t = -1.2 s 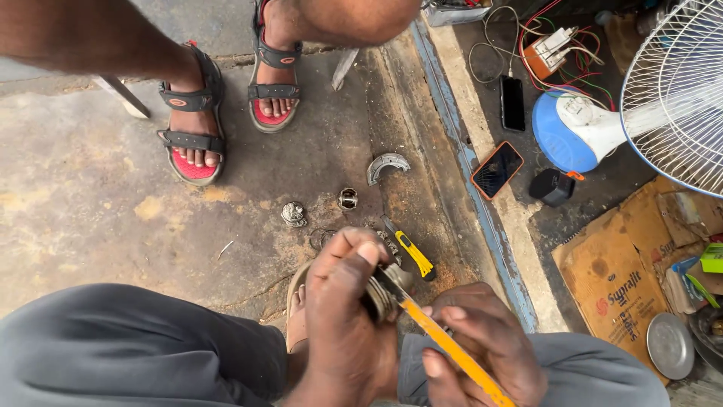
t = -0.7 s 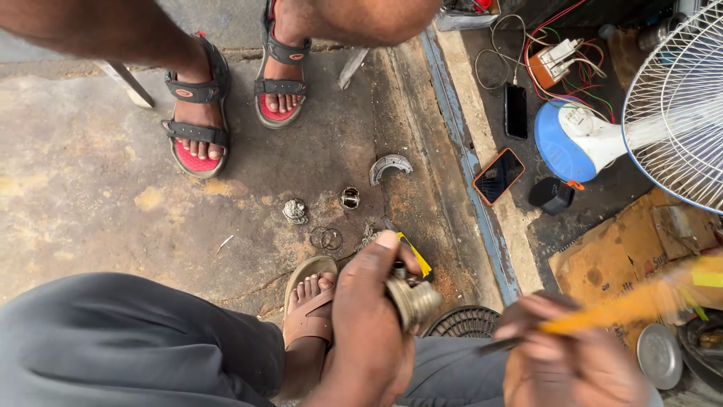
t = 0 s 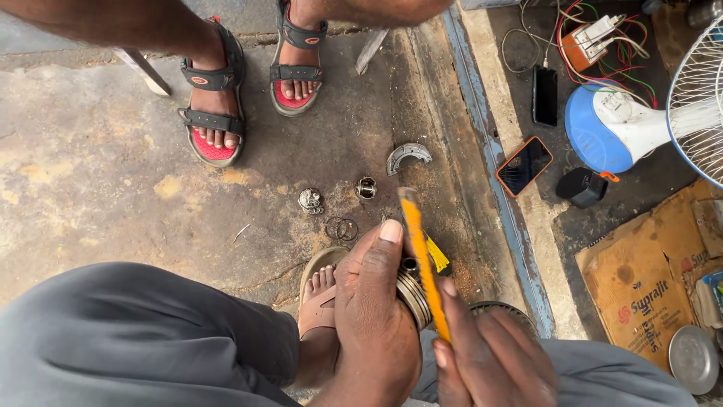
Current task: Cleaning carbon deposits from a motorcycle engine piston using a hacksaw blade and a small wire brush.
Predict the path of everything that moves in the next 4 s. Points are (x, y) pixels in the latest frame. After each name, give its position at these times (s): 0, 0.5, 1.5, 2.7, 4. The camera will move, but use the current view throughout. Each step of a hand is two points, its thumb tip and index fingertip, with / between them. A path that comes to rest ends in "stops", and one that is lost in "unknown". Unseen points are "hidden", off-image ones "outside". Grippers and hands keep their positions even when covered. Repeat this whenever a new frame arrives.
orange hacksaw blade: (428, 277) (450, 269) (432, 277) (428, 276) (391, 302)
left hand: (382, 231)/(418, 248) (392, 233)/(430, 269) (351, 229)/(402, 223) (386, 232)/(418, 219) (352, 219)/(397, 218)
right hand: (442, 336)/(456, 284) (436, 340)/(471, 281) (459, 348)/(465, 291) (455, 349)/(457, 294) (450, 344)/(459, 334)

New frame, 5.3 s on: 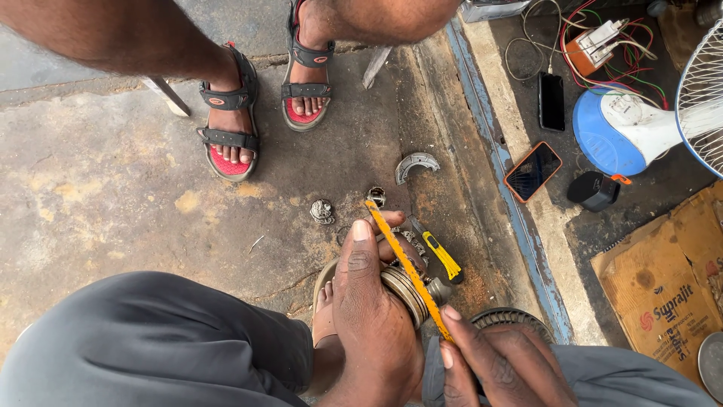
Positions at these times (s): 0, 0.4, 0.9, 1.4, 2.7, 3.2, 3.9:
grooved metal engine piston: (411, 294) (349, 259) (368, 274) (384, 288) (368, 264) (444, 270) (442, 269)
orange hacksaw blade: (413, 278) (385, 296) (376, 279) (396, 280) (375, 276) (482, 256) (487, 245)
left hand: (353, 232)/(395, 219) (275, 211)/(322, 188) (283, 215)/(340, 193) (298, 220)/(357, 183) (305, 222)/(351, 208) (449, 257)/(461, 214) (471, 272)/(451, 195)
right hand: (447, 342)/(455, 308) (428, 360)/(427, 324) (417, 340)/(421, 310) (429, 357)/(430, 321) (413, 346)/(414, 312) (491, 351)/(494, 314) (486, 341)/(494, 304)

